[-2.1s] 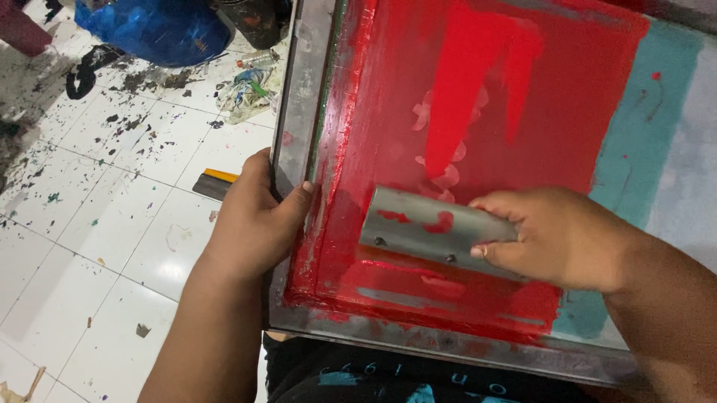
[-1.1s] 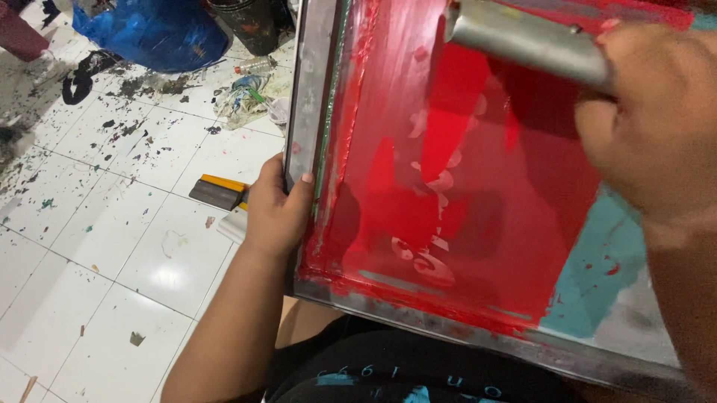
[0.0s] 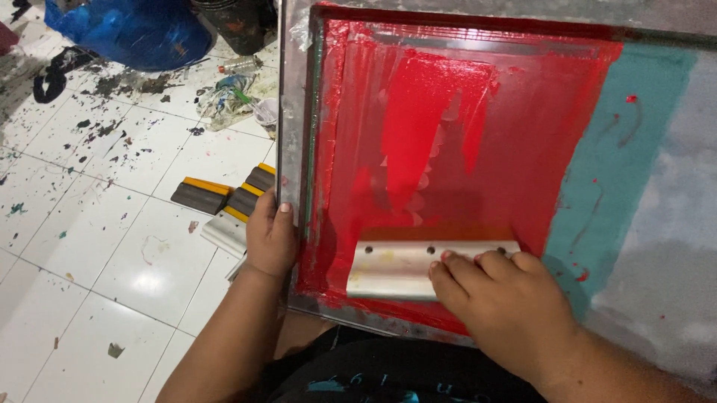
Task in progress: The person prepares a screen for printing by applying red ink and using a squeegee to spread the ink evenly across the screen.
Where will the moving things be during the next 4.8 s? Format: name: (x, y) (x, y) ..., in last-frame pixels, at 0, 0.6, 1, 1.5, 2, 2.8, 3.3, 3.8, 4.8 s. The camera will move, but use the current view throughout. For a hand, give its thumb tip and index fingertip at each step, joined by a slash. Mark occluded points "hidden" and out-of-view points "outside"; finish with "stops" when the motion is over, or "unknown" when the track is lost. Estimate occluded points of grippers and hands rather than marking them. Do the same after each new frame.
metal-framed printing screen with red and teal mesh: (538, 179) (560, 178) (540, 177) (529, 183) (521, 190) (502, 184) (513, 197) (518, 202) (529, 209)
aluminum squeegee with red-stained blade: (435, 263) (429, 256) (464, 134) (422, 186) (401, 280) (410, 117) (399, 258) (427, 205) (558, 211)
left hand: (286, 204)/(286, 185) (273, 222)/(273, 191) (279, 213)/(283, 194) (291, 201)/(297, 202) (279, 212)/(306, 206) (272, 217)/(302, 201) (282, 212)/(304, 216) (293, 206)/(310, 214) (310, 196)/(312, 210)
right hand: (463, 290)/(438, 267) (448, 284)/(448, 257) (514, 165)/(525, 147) (437, 211)/(426, 194) (420, 292)/(415, 278) (432, 132)/(426, 107) (423, 283)/(407, 266) (450, 225)/(442, 201) (565, 242)/(562, 191)

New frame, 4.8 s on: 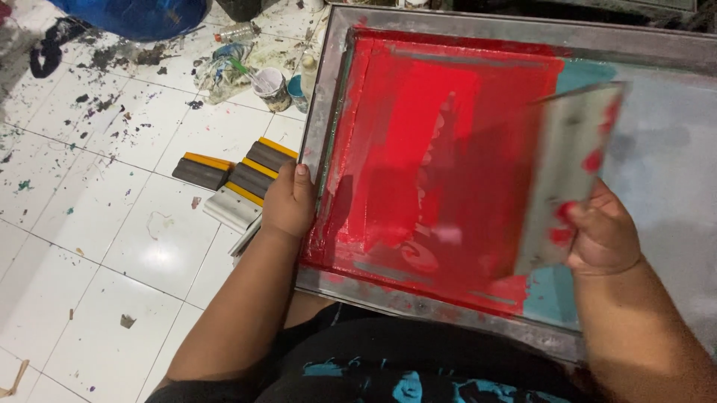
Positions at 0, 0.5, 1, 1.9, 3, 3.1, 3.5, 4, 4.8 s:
metal-framed printing screen with red and teal mesh: (532, 179) (539, 207) (524, 226) (485, 204) (476, 185) (479, 180) (482, 181) (491, 185) (487, 191)
aluminum squeegee with red-stained blade: (562, 181) (519, 184) (493, 196) (411, 207) (418, 105) (418, 106) (406, 179) (424, 220) (429, 238)
left hand: (302, 167)/(307, 182) (330, 159)/(324, 177) (345, 145)/(324, 171) (308, 137)/(302, 169) (302, 128)/(295, 156) (299, 126)/(296, 155) (301, 124)/(298, 156) (309, 127)/(306, 159) (312, 128)/(304, 158)
right hand: (568, 213)/(568, 160) (540, 209)/(534, 186) (514, 210)/(507, 193) (425, 225)/(412, 211) (431, 126)/(427, 96) (425, 125)/(423, 104) (417, 200)/(410, 190) (446, 242)/(427, 214) (445, 265)/(430, 252)

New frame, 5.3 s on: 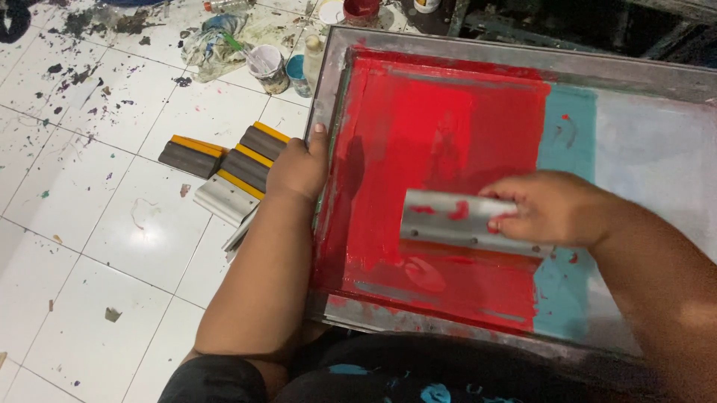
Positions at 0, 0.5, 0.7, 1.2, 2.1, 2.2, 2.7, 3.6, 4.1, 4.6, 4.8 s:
metal-framed printing screen with red and teal mesh: (529, 196) (524, 188) (527, 183) (522, 191) (514, 197) (512, 205) (520, 209) (558, 184) (593, 192) (560, 178) (556, 182)
aluminum squeegee with red-stained blade: (475, 226) (498, 96) (468, 119) (459, 221) (462, 210) (461, 237) (466, 199) (687, 238) (480, 155) (435, 134) (461, 138)
left hand: (320, 123)/(313, 156) (317, 120)/(311, 154) (314, 115)/(305, 145) (311, 117)/(304, 148) (319, 124)/(313, 158) (323, 126)/(314, 159) (328, 127)/(311, 155) (280, 115)/(288, 130) (284, 134)/(319, 148) (272, 134)/(288, 137) (271, 133)/(290, 138)
right hand: (496, 229)/(481, 206) (507, 126)/(503, 86) (480, 152)/(475, 126) (472, 254)/(454, 226) (474, 236)/(460, 209) (476, 266)/(461, 239) (477, 206)/(476, 192) (709, 260)/(712, 286) (483, 178)/(502, 148) (433, 156)/(442, 122) (458, 156)/(475, 125)

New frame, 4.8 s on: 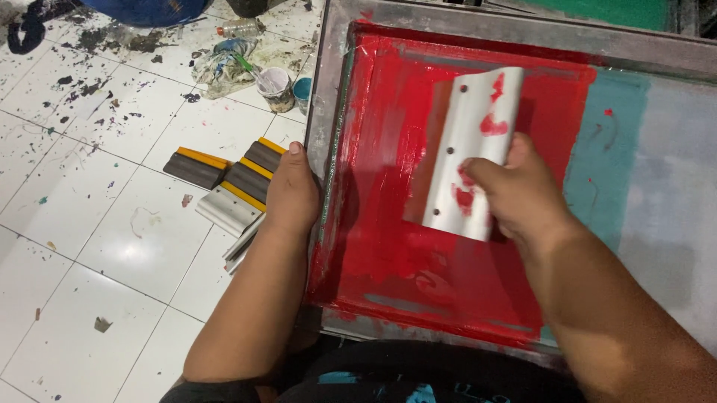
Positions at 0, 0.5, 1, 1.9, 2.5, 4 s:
metal-framed printing screen with red and teal mesh: (547, 193) (556, 201) (536, 199) (533, 195) (526, 211) (519, 214)
aluminum squeegee with red-stained blade: (463, 152) (538, 121) (426, 155) (445, 126) (436, 262) (443, 180)
left hand: (293, 141)/(305, 149) (317, 144)/(330, 163) (312, 142)/(324, 162) (315, 147)/(326, 174) (322, 151)/(327, 170) (327, 151)/(325, 176)
right hand: (461, 167)/(475, 142) (537, 144)/(559, 120) (412, 172)/(422, 153) (455, 150)/(442, 123) (450, 287)/(426, 267) (447, 201)/(437, 183)

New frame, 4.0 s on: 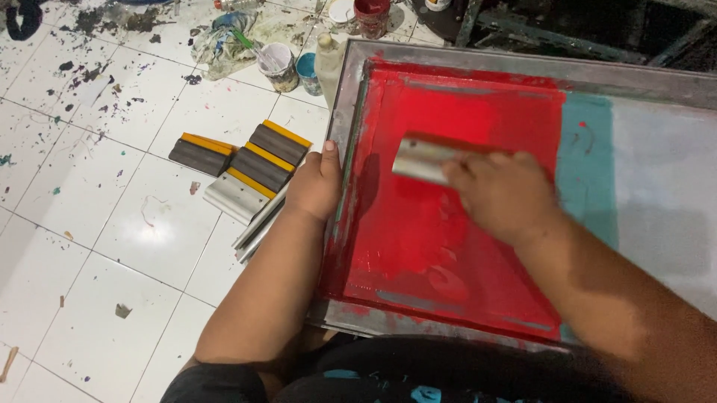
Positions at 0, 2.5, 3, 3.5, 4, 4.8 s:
metal-framed printing screen with red and teal mesh: (543, 204) (391, 222) (414, 213) (438, 220) (400, 226) (389, 228)
aluminum squeegee with red-stained blade: (457, 166) (564, 328) (561, 342) (583, 357) (578, 322) (561, 323)
left hand: (329, 139)/(329, 164) (214, 183)/(224, 226) (240, 176)/(233, 223) (265, 171)/(254, 204) (234, 187)/(224, 233) (223, 195)/(209, 245)
right hand: (462, 188)/(451, 169) (565, 331)/(558, 331) (559, 356)/(573, 348) (578, 368)/(582, 354) (564, 347)/(571, 332) (531, 321)/(538, 299)

